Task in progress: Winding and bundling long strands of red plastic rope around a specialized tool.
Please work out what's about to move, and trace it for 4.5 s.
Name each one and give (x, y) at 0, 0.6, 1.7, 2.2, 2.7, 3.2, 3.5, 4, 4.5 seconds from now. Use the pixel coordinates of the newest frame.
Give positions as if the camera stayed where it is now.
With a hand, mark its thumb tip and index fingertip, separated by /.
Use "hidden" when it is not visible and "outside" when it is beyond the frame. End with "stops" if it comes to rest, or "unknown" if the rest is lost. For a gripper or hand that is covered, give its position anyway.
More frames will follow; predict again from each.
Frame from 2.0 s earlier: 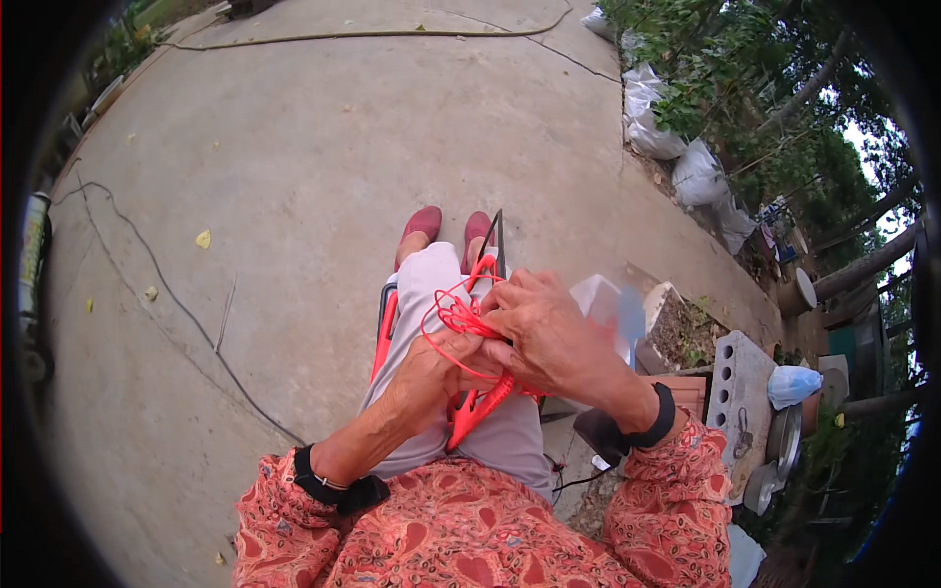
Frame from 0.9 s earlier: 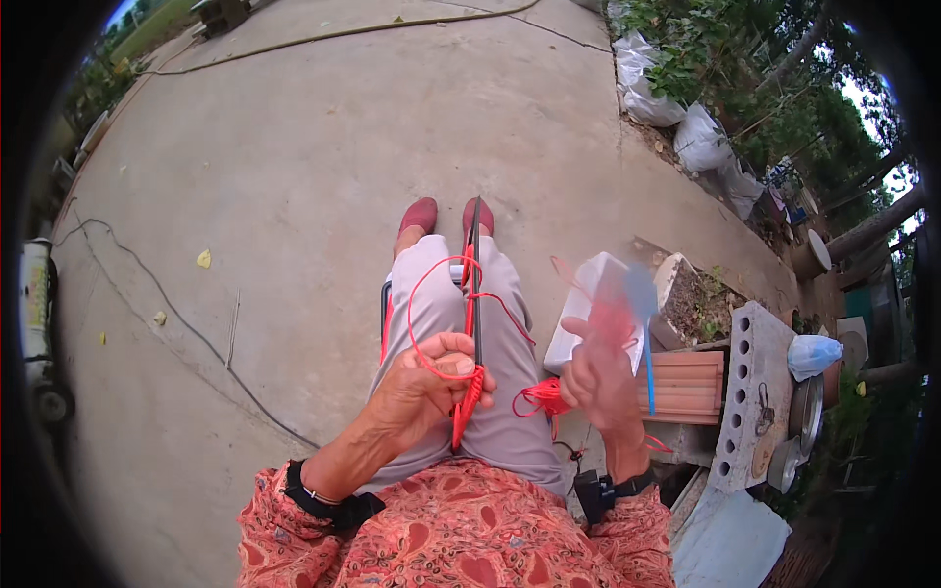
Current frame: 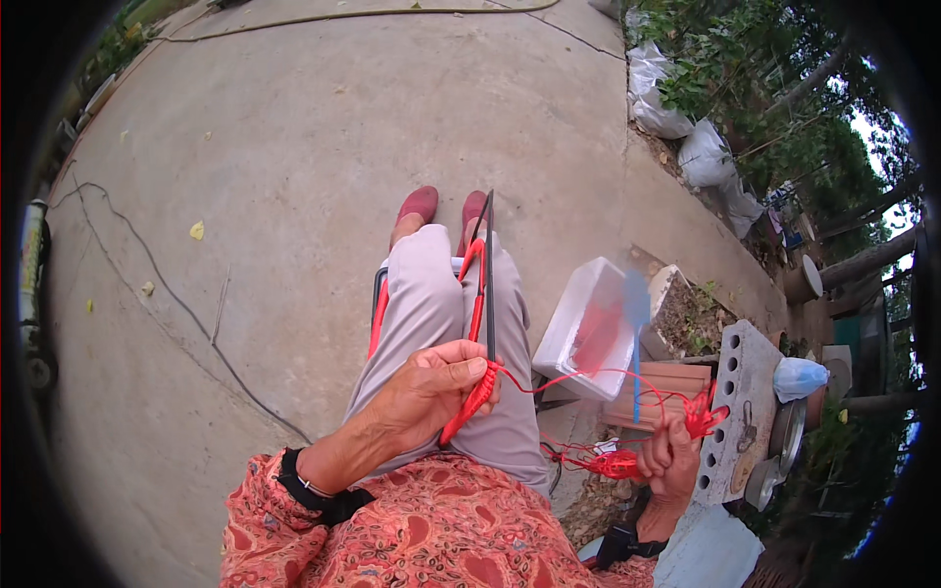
bundle of red plastic rope: (676, 438) (560, 386) (448, 283) (478, 284) (498, 283) (521, 303) (628, 364) (655, 481) (534, 373)
black metal frame with red wrapping: (484, 316) (490, 307) (492, 325) (492, 325) (492, 325) (531, 338) (536, 343) (519, 334) (521, 321)
left hand: (478, 359)/(494, 361) (499, 362)/(511, 374) (457, 296)/(446, 231) (440, 331)/(445, 321) (465, 362)/(467, 362) (529, 378)/(516, 371) (535, 379)/(525, 369) (504, 374)/(509, 376) (491, 381)/(500, 380)
right hand: (685, 422)/(666, 436) (554, 385)/(550, 408) (473, 296)/(475, 280) (507, 352)/(512, 336) (491, 358)/(487, 340) (521, 386)/(529, 366) (684, 368)/(670, 366) (659, 462)/(648, 468) (532, 383)/(515, 408)

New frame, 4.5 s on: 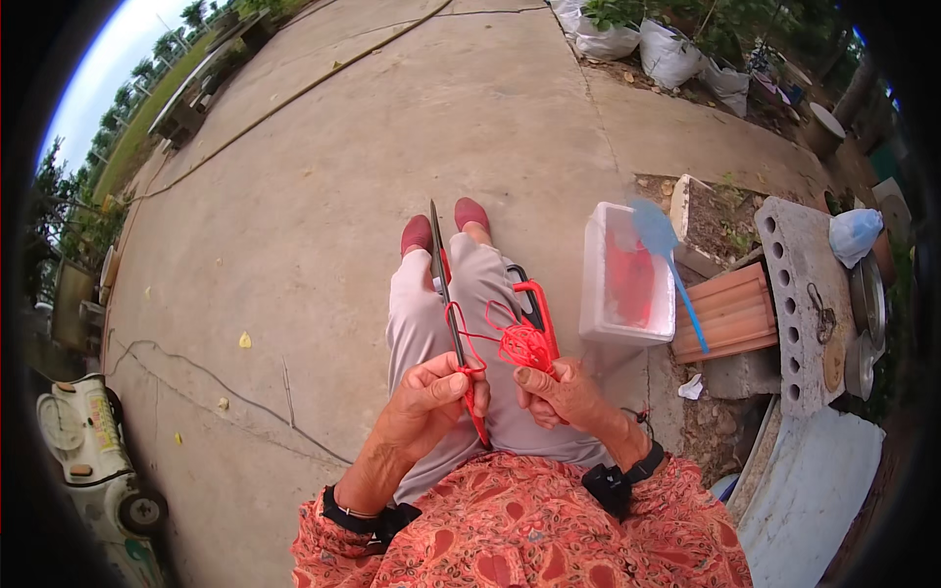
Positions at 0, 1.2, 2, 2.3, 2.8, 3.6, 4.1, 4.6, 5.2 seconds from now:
bundle of red plastic rope: (531, 353) (363, 480) (568, 333) (472, 396) (447, 378) (679, 291) (779, 377) (573, 347) (565, 362)
black metal frame with red wrapping: (451, 316) (461, 321) (423, 326) (423, 326) (423, 326) (423, 326) (450, 337) (447, 328) (458, 333)
left hand: (461, 379)/(479, 373) (477, 377)/(498, 353) (434, 360)/(441, 365) (418, 367)/(423, 369) (416, 373)/(414, 377) (409, 360)/(430, 359) (499, 387)/(517, 383) (476, 392)/(495, 388) (488, 396)/(504, 393)
right hand: (529, 363)/(527, 393) (387, 526)/(394, 511) (580, 353)/(581, 345) (484, 400)/(481, 388) (440, 389)/(442, 357) (804, 200)/(793, 237) (769, 360)/(766, 358) (561, 362)/(547, 362) (546, 385)/(532, 375)

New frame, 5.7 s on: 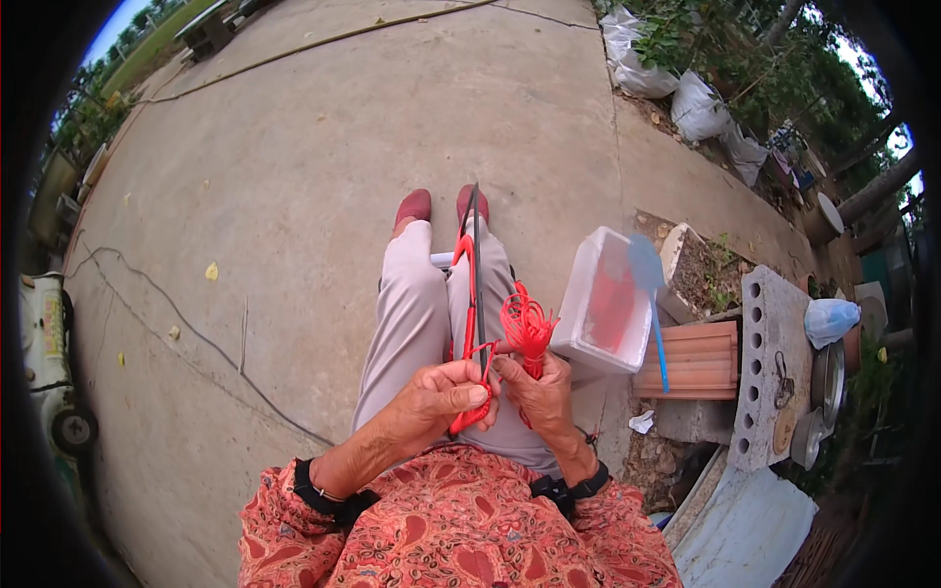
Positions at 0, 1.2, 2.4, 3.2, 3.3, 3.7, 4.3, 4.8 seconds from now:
bundle of red plastic rope: (529, 338) (540, 373) (604, 422) (593, 386) (564, 396) (487, 453) hidden hidden
black metal frame with red wrapping: (476, 309) (485, 301) (504, 303) (515, 313) (523, 315) (511, 322) (507, 288) (471, 312)
left hand: (481, 392)/(495, 391) (505, 397)/(503, 401) (524, 390)/(508, 405) (532, 415)/(513, 422) (532, 419)/(510, 424) (501, 383)/(479, 380) (516, 381)/(511, 372) (403, 463)/(401, 452)
right hand: (499, 359)/(501, 348) (536, 392)/(528, 398) (594, 454)/(601, 461) (591, 405)/(584, 406) (561, 415)/(559, 419) (505, 469)/(514, 452) (365, 472)/(349, 463) (402, 462)/(389, 455)

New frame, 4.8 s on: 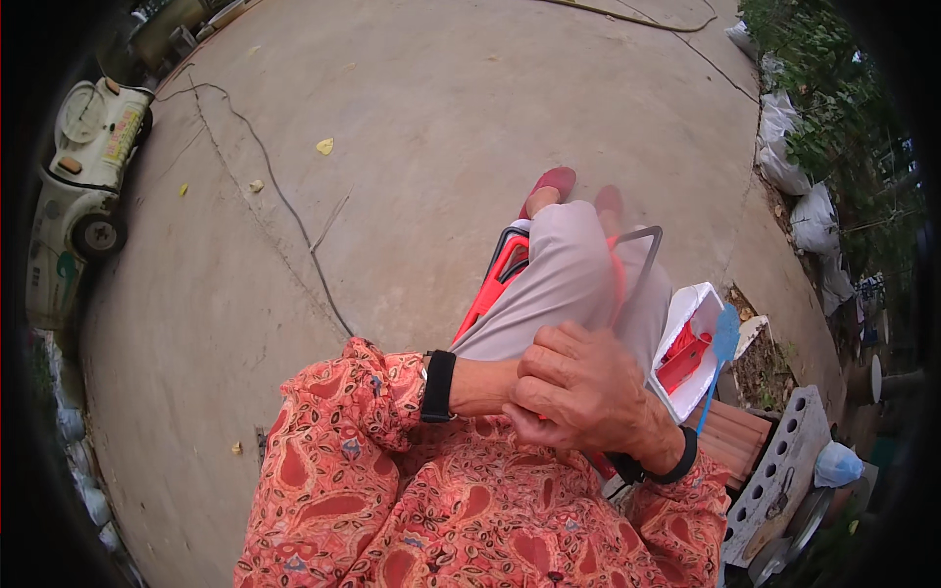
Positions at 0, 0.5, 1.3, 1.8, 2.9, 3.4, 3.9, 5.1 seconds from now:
blue fly swatter: (718, 367) (718, 367) (718, 367) (718, 367) (718, 367) (708, 388) hidden (721, 367)
left hand: (538, 410)/(534, 399) (485, 413)/(484, 402) (470, 433)/(470, 423) (496, 423)/(495, 414) (549, 336)/(560, 301) (544, 346)/(564, 307) (534, 334)/(547, 298) (541, 342)/(555, 309)
right hand: (520, 410)/(523, 397) (533, 436)/(541, 425) (504, 461)/(519, 445) (518, 456)/(524, 429) (696, 433)/(715, 426) (686, 427)/(687, 421) (685, 443)/(689, 441) (653, 447)/(648, 449)

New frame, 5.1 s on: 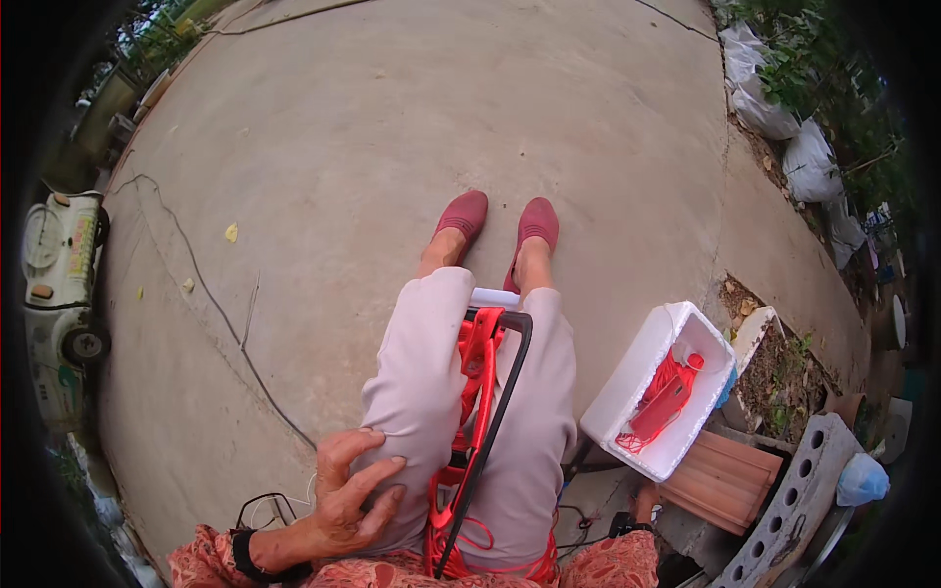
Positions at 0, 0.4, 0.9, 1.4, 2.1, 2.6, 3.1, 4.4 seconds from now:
blue fly swatter: (726, 388) (732, 420) hidden (480, 193) outside (541, 4) (705, 57) outside
left hand: (394, 491)/(392, 464) (400, 487)/(402, 459) (402, 485)/(406, 457) (409, 491)/(414, 466) (402, 490)/(408, 468) (402, 492)/(408, 466) (419, 507)/(424, 480) (419, 535)/(437, 517)
right hand: (655, 483)/(651, 483) (689, 478)/(681, 474) (832, 446)/(830, 419) (596, 248)/(596, 229) (613, 179)/(622, 154) (606, 172)/(608, 150) (698, 346)/(707, 302) (708, 443)/(755, 376)

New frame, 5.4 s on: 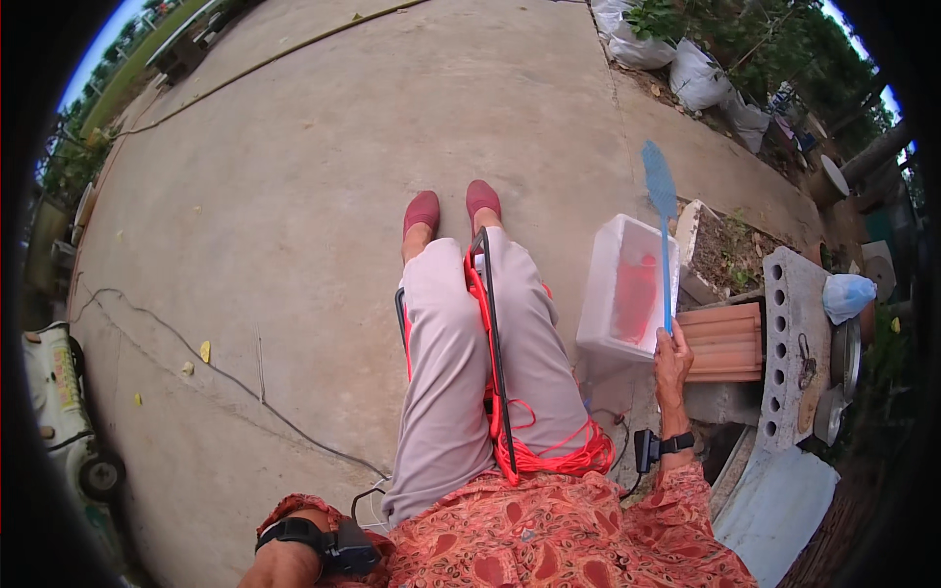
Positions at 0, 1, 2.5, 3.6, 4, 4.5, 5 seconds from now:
blue fly swatter: (665, 228) (443, 225) outside outside outside (378, 108) (604, 154)
left hand: outside outside outside (323, 547)/(367, 539) outside outside outside
right hand: (660, 329)/(664, 318) (521, 231)/(515, 225) (744, 64)/(707, 33) (680, 128)/(658, 92) (684, 166)/(660, 129) (516, 150)/(511, 143) (651, 272)/(647, 259)

